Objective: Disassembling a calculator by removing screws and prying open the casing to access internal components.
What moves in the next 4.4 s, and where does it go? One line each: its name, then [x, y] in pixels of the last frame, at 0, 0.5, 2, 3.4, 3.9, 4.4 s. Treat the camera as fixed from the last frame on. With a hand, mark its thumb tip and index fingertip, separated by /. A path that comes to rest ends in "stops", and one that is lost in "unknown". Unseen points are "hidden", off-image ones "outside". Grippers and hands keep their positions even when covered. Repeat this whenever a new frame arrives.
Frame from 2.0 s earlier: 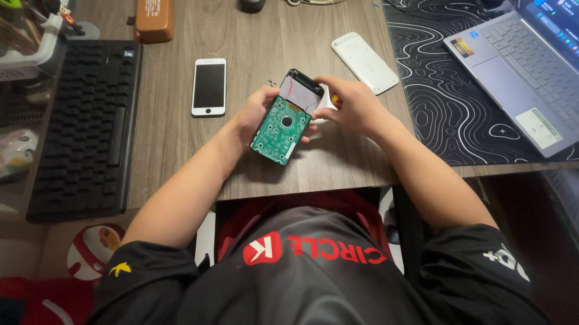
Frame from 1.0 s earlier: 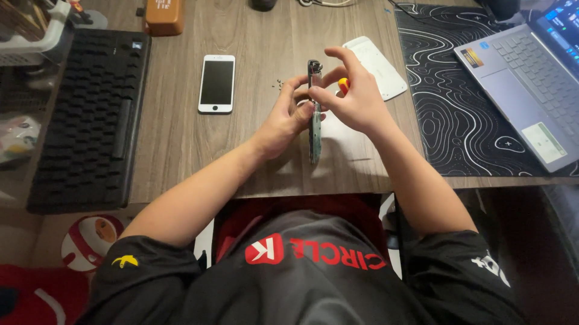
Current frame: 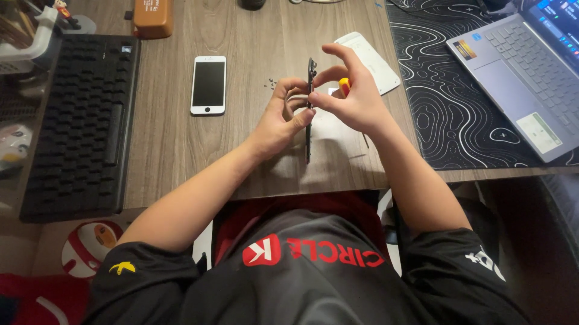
calculator body with green circuit board: [309, 111] [309, 110] [310, 111] [291, 112] [289, 111] [284, 107]
yellow and red screwdriver: [345, 86] [346, 85] [345, 86] [345, 87] [356, 83] [376, 76]
left hand: [311, 111]/[305, 89] [311, 110]/[307, 88] [313, 114]/[309, 88] [279, 87]/[312, 90] [275, 83]/[312, 97] [273, 82]/[306, 89]
right hand: [312, 96]/[322, 52] [313, 95]/[322, 51] [315, 98]/[320, 55] [317, 85]/[318, 62] [337, 89]/[340, 77] [358, 85]/[364, 75]

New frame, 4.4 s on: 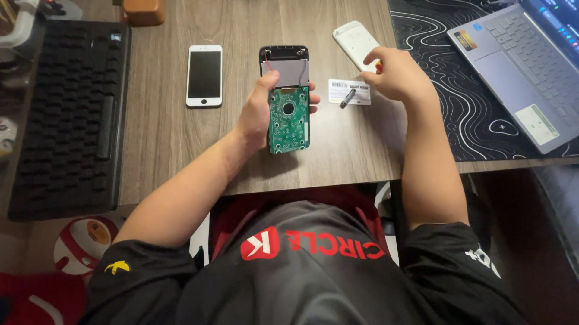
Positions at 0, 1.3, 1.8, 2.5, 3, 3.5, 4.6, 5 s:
calculator body with green circuit board: [287, 99] [258, 79] [276, 91] [285, 100] [291, 116] [293, 124] [284, 120] [273, 122]
yellow and red screwdriver: [379, 67] [355, 86] [358, 78] [371, 66] [354, 77] [347, 82] [335, 96] [331, 102]
small black battery: [347, 97] [343, 98] [337, 84] [335, 64] [319, 80] [314, 86] [310, 84] [305, 92]
white barcode card: [349, 92] [349, 92] [347, 101] stops
left hand: [276, 72]/[309, 80] [241, 49]/[280, 55] [264, 61]/[299, 73] [280, 72]/[309, 84] [295, 88]/[314, 99] [303, 97]/[316, 95] [291, 79]/[315, 107] [284, 75]/[303, 119]
right hand: [361, 76]/[367, 66] [342, 102]/[350, 95] [346, 88]/[346, 88] [346, 65]/[335, 67] [326, 77]/[319, 78] [316, 80]/[315, 81] [306, 98]/[296, 68] [315, 114]/[294, 69]

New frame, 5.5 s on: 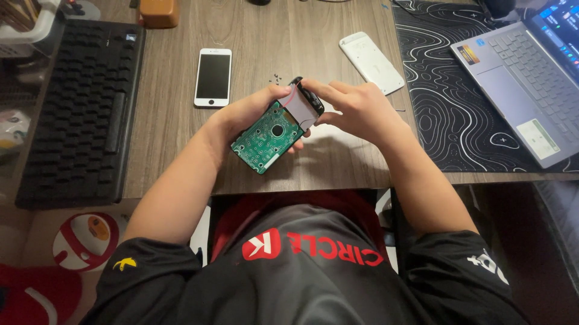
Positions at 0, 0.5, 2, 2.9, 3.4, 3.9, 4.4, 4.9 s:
calculator body with green circuit board: [279, 125] [279, 125] [283, 107] [273, 90] [284, 100] [282, 95] [278, 91] [251, 94]
white calculator back cover: [371, 63] [371, 63] [371, 63] [371, 63] [371, 63] [366, 56] [348, 45] [263, 63]
yellow and red screwdriver: [398, 111] [399, 111] [378, 75] [383, 69] [384, 71] [385, 66] [379, 65] [308, 105]
small black battery: [311, 97] [312, 97] [301, 69] [280, 45] [289, 60] [284, 53] [274, 47] hidden
left hand: [293, 81]/[308, 126] [296, 89]/[307, 126] [285, 81]/[309, 103] [265, 56]/[298, 68] [276, 70]/[306, 91] [272, 62]/[304, 84] [266, 61]/[297, 76] [236, 67]/[262, 55]
right hand: [313, 122]/[300, 81] [314, 122]/[301, 81] [360, 86]/[366, 67] [362, 78]/[377, 61] [358, 84]/[387, 66] [366, 85]/[390, 64] [350, 80]/[372, 48] [279, 117]/[302, 83]

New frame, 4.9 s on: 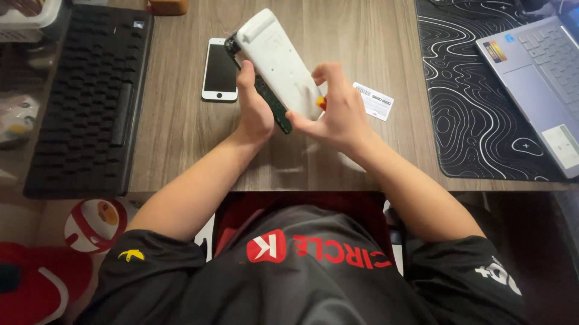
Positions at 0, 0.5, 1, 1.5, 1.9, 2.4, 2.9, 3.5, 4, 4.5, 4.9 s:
calculator body with green circuit board: [262, 90] [261, 75] [273, 75] [288, 79] [283, 60] [330, 65] [315, 50] [310, 132] [304, 134] [305, 142] [305, 143]
white calculator back cover: [280, 69] [270, 72] [279, 74] [292, 84] [284, 64] [330, 72] [318, 53] [310, 129] [304, 131] [305, 140] [305, 141]
yellow and red screwdriver: [322, 103] [309, 110] [312, 112] [331, 105] [349, 94] [409, 83] [387, 77] [380, 84] [339, 119] [331, 130] [330, 130]
left hand: [248, 61]/[275, 48] [256, 64]/[282, 48] [264, 61]/[296, 41] [293, 74]/[288, 69] [252, 50]/[266, 42] [305, 74]/[301, 78] [288, 61]/[280, 70] [303, 114]/[296, 113] [303, 117]/[289, 91] [304, 124]/[294, 88] [304, 126]/[296, 87]
right hand: [291, 115]/[316, 80] [279, 123]/[295, 77] [278, 123]/[304, 60] [310, 102]/[320, 85] [322, 100]/[332, 96] [373, 65]/[378, 56] [364, 64]/[366, 81] [354, 93]/[362, 88] [320, 140]/[334, 127] [313, 154]/[334, 142] [313, 155]/[334, 142]

